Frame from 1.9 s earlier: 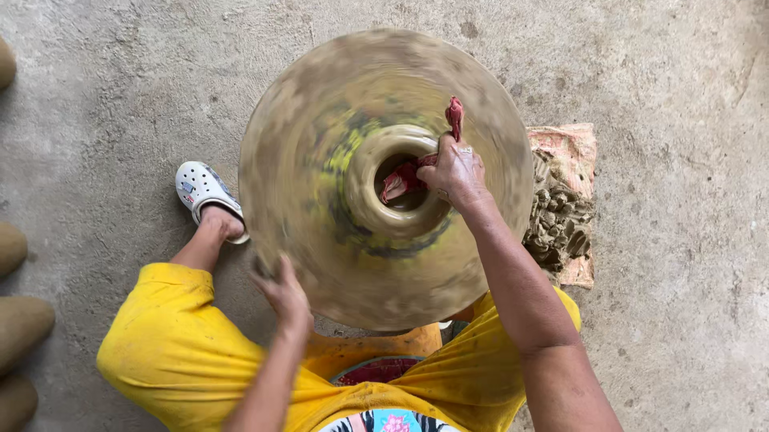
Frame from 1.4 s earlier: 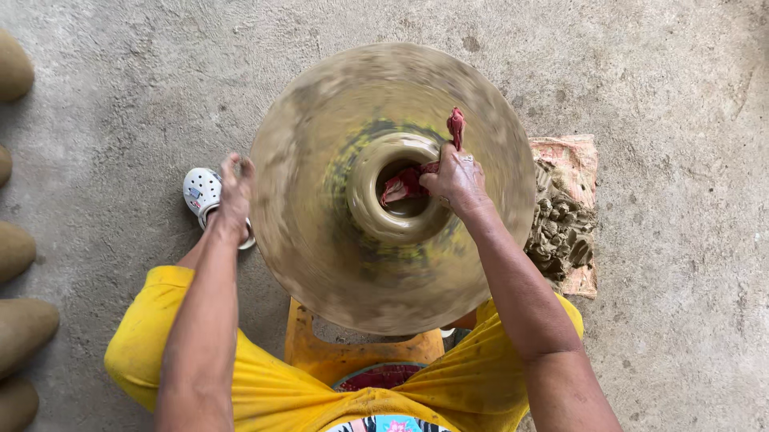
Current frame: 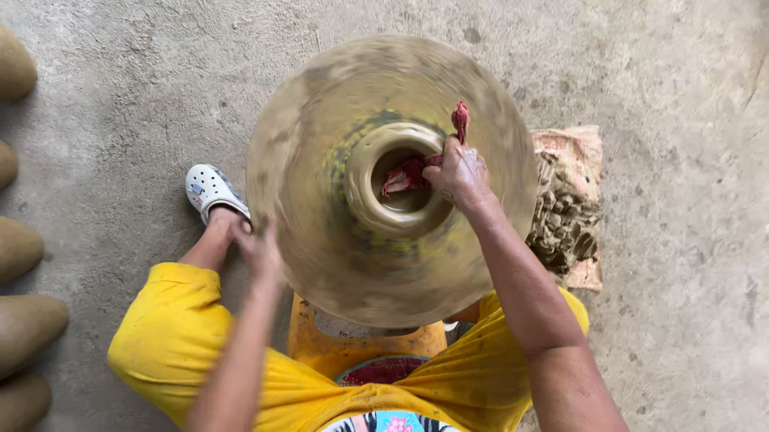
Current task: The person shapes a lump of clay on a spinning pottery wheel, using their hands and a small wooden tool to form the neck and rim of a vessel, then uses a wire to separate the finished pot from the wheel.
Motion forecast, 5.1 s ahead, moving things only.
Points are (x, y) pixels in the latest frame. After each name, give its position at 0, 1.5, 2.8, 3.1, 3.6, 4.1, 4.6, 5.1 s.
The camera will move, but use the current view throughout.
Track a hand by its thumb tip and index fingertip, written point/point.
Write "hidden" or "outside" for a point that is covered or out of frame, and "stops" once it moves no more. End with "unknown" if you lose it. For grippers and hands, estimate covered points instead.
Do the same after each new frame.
red cloth: (433, 160) (432, 153) (435, 148) (433, 148) (432, 144) (436, 136) (436, 134) (436, 128)
left hand: (273, 213)/(253, 209) (337, 227)/(336, 214) (404, 357)/(401, 336) (271, 143)/(255, 131) (329, 271)/(285, 270) (342, 278)/(322, 281) (282, 193)/(251, 177) (405, 334)/(408, 316)
right hand: (428, 172)/(450, 157) (429, 163)/(450, 147) (430, 160)/(450, 140) (429, 161)/(449, 137) (430, 158)/(447, 133) (430, 154)/(447, 121) stops

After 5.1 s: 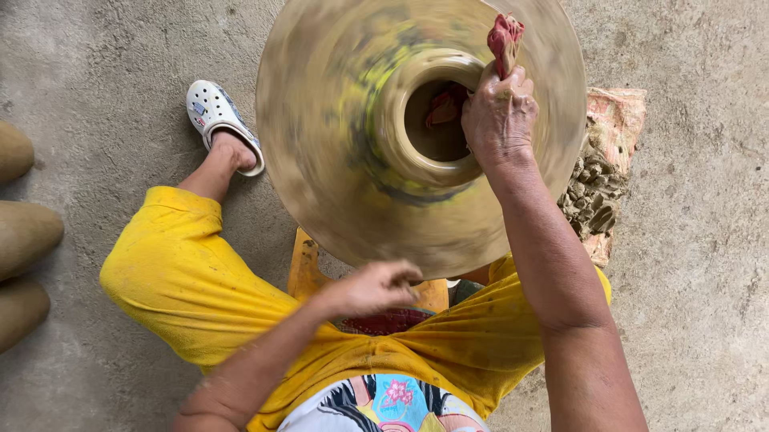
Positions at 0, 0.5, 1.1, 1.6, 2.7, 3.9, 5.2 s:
red cloth: (487, 74) (495, 67) (494, 61) (497, 53) (493, 53) (498, 43) (508, 36)
left hand: (414, 298)/(419, 279) (337, 217)/(308, 215) (290, 115)/(275, 105) (424, 310)/(429, 296) (254, 66)/(211, 51) (416, 312)/(421, 272) (321, 208)/(315, 209)
right hand: (473, 102)/(502, 61) (482, 97)/(503, 65) (489, 91)/(505, 56) (494, 81)/(501, 65) (485, 84)/(496, 55) (494, 84)/(503, 57) (501, 76)/(512, 49)

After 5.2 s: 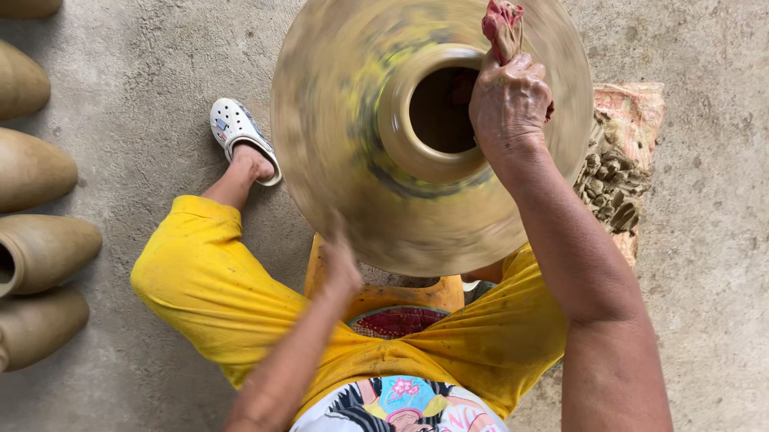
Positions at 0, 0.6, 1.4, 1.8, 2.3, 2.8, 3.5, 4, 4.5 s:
red cloth: (502, 43) (500, 45) (504, 25) (505, 28) (498, 39) (494, 42) (501, 57) (495, 59) (492, 63)
left hand: (336, 218)/(332, 220) (436, 319)/(437, 297) (439, 317)/(437, 295) (438, 319)/(436, 296) (320, 108)/(323, 91) (422, 307)/(418, 293) (423, 314)/(422, 304) (425, 315)/(425, 302) (419, 308)/(424, 287)
right hand: (498, 81)/(507, 55) (496, 82)/(505, 54) (505, 85)/(510, 49) (506, 85)/(511, 40) (500, 83)/(507, 41) (500, 94)/(504, 47) (480, 96)/(508, 70) (491, 77)/(505, 73) (482, 76)/(494, 70)

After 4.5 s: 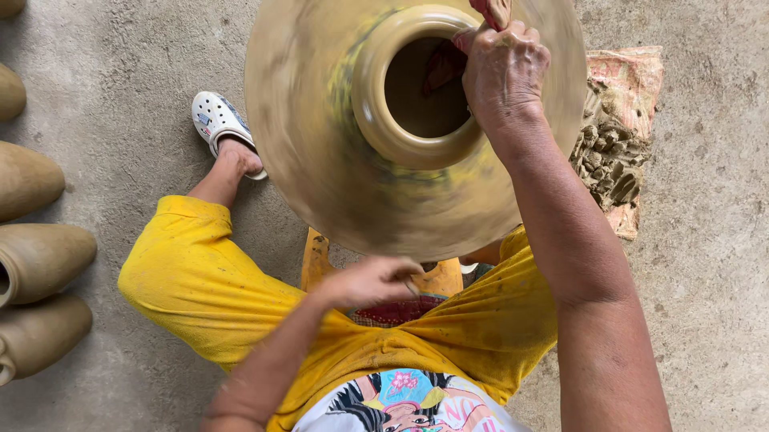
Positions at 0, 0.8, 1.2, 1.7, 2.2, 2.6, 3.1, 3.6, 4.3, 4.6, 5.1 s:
round pottery wheel: (416, 94) (413, 96) (415, 92) (413, 95) (411, 93) (413, 90) (413, 83) (432, 96) (504, 158) (494, 166) (430, 135)
wet clay pot: (427, 88) (420, 89) (421, 87) (422, 89) (419, 85) (417, 81) (420, 76) (429, 82) (441, 46) stops
red cloth: (481, 29) (478, 24) (472, 27) (472, 31) (467, 33) (462, 32) (467, 30) (474, 50) outside (593, 278) hidden
left hand: (414, 295)/(419, 273) (428, 295)/(430, 278) (432, 297)/(434, 279) (431, 299)/(433, 281) (432, 298)/(434, 279) (431, 294)/(433, 281) (314, 199)/(305, 200) (430, 281)/(437, 252) (350, 275)/(347, 242) (342, 290)/(337, 258) (359, 253)/(358, 222)
right hand: (470, 45)/(483, 36) (478, 54)/(492, 47) (456, 63)/(488, 32) (466, 55)/(487, 46) (469, 53)/(490, 43) (467, 46)/(487, 40) (471, 38)/(490, 38) (495, 68)/(523, 64) outside (593, 272)/(600, 261) (548, 116)/(540, 117)

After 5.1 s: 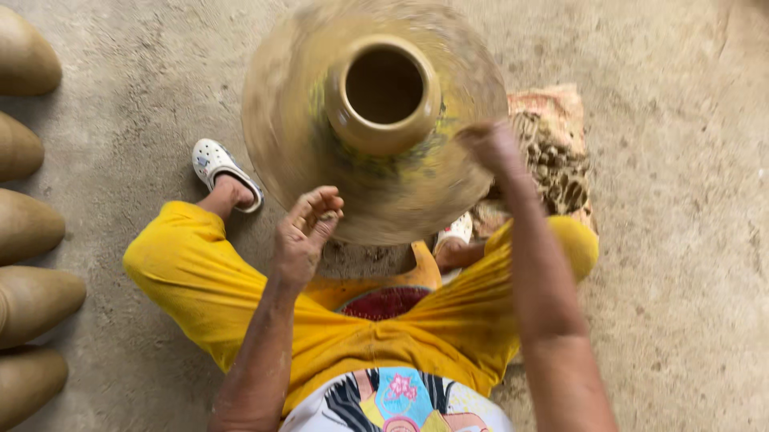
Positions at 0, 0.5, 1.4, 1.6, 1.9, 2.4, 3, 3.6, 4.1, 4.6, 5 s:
round pottery wheel: (375, 120) (366, 120) (370, 122) (369, 121) (369, 122) (376, 123) (381, 119) (385, 114) (371, 117) (357, 112) (368, 129)
left hand: (336, 217)/(333, 193) (360, 202)/(360, 182) (304, 154)/(262, 128) (308, 153)/(270, 124) (306, 154)/(270, 126) (300, 151)/(262, 126) (370, 206)/(350, 179) (363, 222)/(340, 190) (354, 236)/(334, 203) (345, 232)/(327, 193) (262, 130)/(242, 105)
right hand: (462, 132)/(458, 135) (418, 148)/(418, 139) (412, 152)/(415, 141) (412, 152)/(415, 140) (412, 152)/(415, 140) (454, 135)/(451, 138) outside (512, 313)/(510, 311) (500, 294)/(503, 292) (499, 324)/(502, 318) (629, 270)/(630, 269)

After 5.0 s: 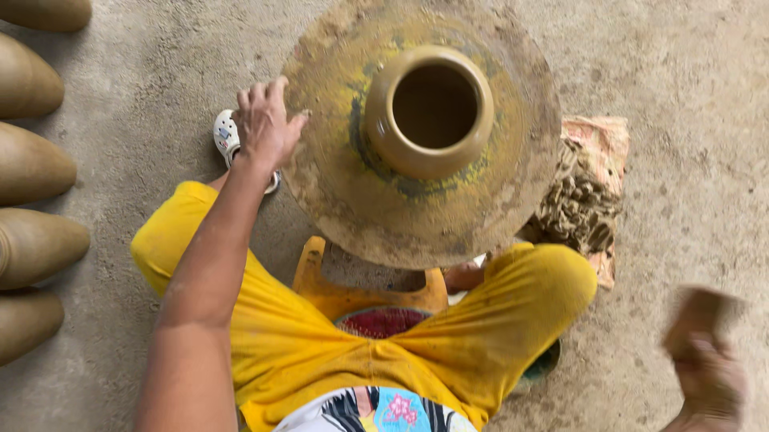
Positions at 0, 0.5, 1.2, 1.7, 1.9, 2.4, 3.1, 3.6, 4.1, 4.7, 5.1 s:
round pottery wheel: (419, 130) (407, 160) (398, 123) (423, 128) stops
wet clay pot: (429, 113) (429, 113) (429, 113) (418, 103) (413, 100) stops
flat wooden shaping tool: (699, 322) (676, 137) (509, 128) (483, 138) (476, 140) (472, 140) (469, 142) stops
left hand: (308, 117)/(290, 86) (347, 40)/(322, 13) (353, 230)/(352, 240) (493, 73)/(446, 94) (484, 68)/(446, 96) (480, 60)/(450, 102) (466, 58)/(444, 91) (465, 54)/(441, 82) (467, 50)/(450, 96) (464, 50)/(437, 94) (462, 46)/(437, 91)
right hand: (676, 331)/(676, 329) (665, 148)/(673, 131) (501, 126)/(511, 121) (469, 144)/(485, 128) (471, 148)/(483, 122) (467, 141)/(476, 124) (466, 140)/(471, 128) stops

